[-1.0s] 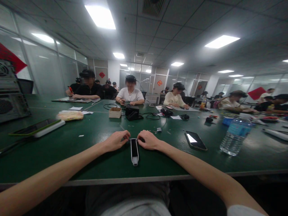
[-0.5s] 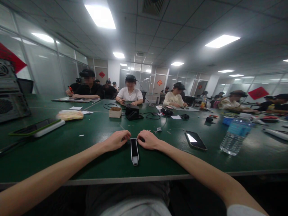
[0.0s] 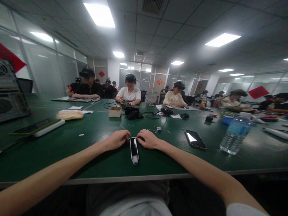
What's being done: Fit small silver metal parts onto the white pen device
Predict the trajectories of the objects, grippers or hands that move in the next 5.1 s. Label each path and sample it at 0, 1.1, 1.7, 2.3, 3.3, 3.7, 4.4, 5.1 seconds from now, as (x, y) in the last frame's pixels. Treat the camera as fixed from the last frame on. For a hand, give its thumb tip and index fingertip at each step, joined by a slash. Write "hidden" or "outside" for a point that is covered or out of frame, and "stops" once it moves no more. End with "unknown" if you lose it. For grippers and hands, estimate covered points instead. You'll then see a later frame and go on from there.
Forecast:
left hand: (125, 140)/(130, 137) (126, 139)/(129, 138) (126, 140)/(129, 139) (127, 140)/(130, 139) (127, 141)/(129, 139) (126, 141)/(129, 139) (128, 142)/(129, 138) (132, 139)/(131, 136)
right hand: (138, 139)/(137, 140) (137, 139)/(137, 140) (138, 139)/(137, 140) (138, 140)/(137, 139) (151, 131)/(152, 132) (152, 132)/(153, 132) (151, 128)/(152, 129) (136, 137)/(136, 138)

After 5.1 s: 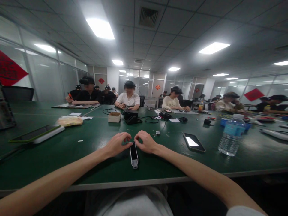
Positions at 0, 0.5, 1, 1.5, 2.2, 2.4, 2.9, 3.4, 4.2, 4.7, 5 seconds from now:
left hand: (131, 144)/(130, 140) (131, 145)/(131, 144) (127, 142)/(129, 141) (126, 145)/(125, 144) (127, 145)/(126, 145) (126, 145)/(126, 145) (127, 144)/(127, 144) stops
right hand: (135, 141)/(135, 142) (134, 143)/(133, 144) (137, 139)/(137, 140) (139, 144)/(139, 144) (138, 145)/(138, 144) (138, 145)/(138, 145) (138, 145)/(138, 145) (138, 145)/(137, 145) (152, 134)/(149, 132) (152, 135)/(152, 137) (152, 134)/(152, 136)

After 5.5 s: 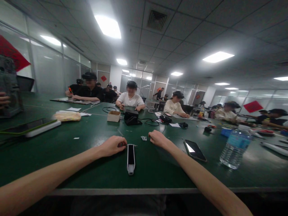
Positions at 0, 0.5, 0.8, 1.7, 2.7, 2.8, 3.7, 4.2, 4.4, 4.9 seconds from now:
right hand: (152, 138)/(150, 138) (151, 137)/(149, 137) (152, 138)/(150, 139) (151, 139)/(152, 140) (151, 138)/(151, 139) (151, 138)/(151, 139) (141, 146)/(140, 146) (141, 147)/(140, 146) (140, 148)/(139, 148) (137, 151)/(133, 150)

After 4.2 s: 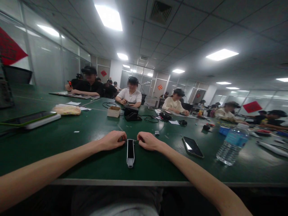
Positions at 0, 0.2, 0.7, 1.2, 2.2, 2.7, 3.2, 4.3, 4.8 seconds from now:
right hand: (140, 142)/(139, 141) (139, 143)/(138, 142) (136, 146)/(133, 145) (138, 146)/(138, 146) (140, 142)/(136, 139) (138, 142)/(134, 138) (138, 143)/(134, 139) (136, 143)/(133, 140) (135, 144)/(133, 140)

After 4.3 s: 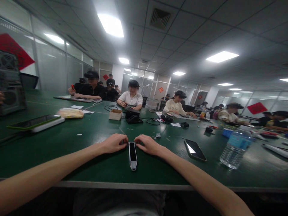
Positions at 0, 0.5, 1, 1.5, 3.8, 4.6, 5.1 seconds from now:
right hand: (137, 145)/(135, 143) (137, 146)/(134, 143) (136, 147)/(135, 143) (153, 130)/(152, 130) unknown

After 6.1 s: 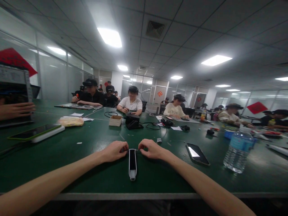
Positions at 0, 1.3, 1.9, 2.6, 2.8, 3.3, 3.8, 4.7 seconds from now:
right hand: (142, 151)/(139, 150) (161, 142)/(158, 144) (155, 143)/(154, 144) (154, 141)/(155, 142) (153, 141)/(153, 142) (142, 149)/(142, 149) (142, 150)/(142, 150) (138, 151)/(137, 151)

